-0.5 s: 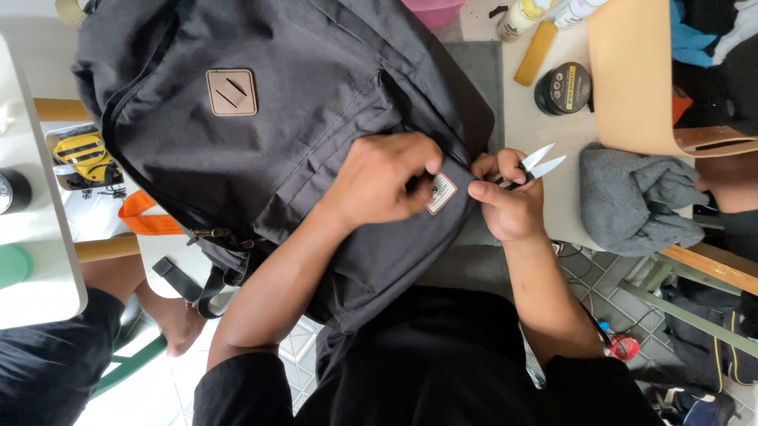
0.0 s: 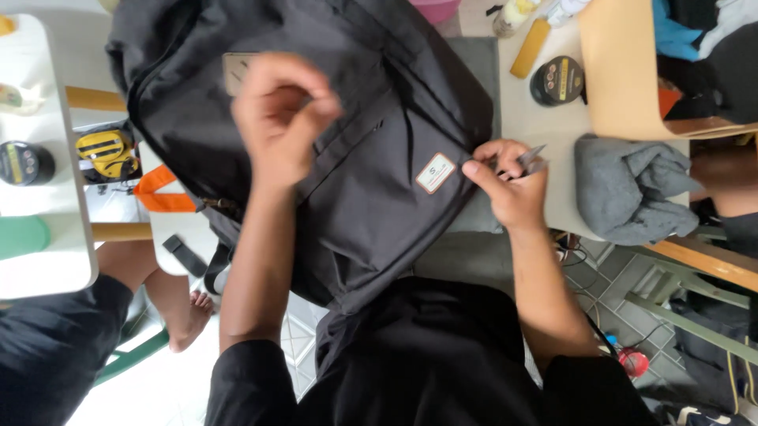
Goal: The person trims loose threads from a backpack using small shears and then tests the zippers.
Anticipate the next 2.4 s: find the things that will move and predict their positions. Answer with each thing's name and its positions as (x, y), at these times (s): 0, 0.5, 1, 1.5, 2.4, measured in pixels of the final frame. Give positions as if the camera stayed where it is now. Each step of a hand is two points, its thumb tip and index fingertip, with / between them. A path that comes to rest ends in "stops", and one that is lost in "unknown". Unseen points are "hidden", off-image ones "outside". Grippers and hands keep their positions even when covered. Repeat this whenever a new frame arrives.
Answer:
dark gray backpack: (314, 122) (342, 129) (344, 131) (353, 137) (344, 127)
small thread shears: (519, 167) (557, 155) (465, 253) (496, 217) (513, 215)
left hand: (336, 102)/(316, 96) (361, 266)/(369, 225) (381, 243)/(388, 241) (422, 296)/(422, 211) (341, 232)/(337, 177)
right hand: (470, 162)/(513, 176) (506, 149)/(546, 173) (429, 250)/(472, 253) (434, 213)/(496, 232) (452, 207)/(509, 219)

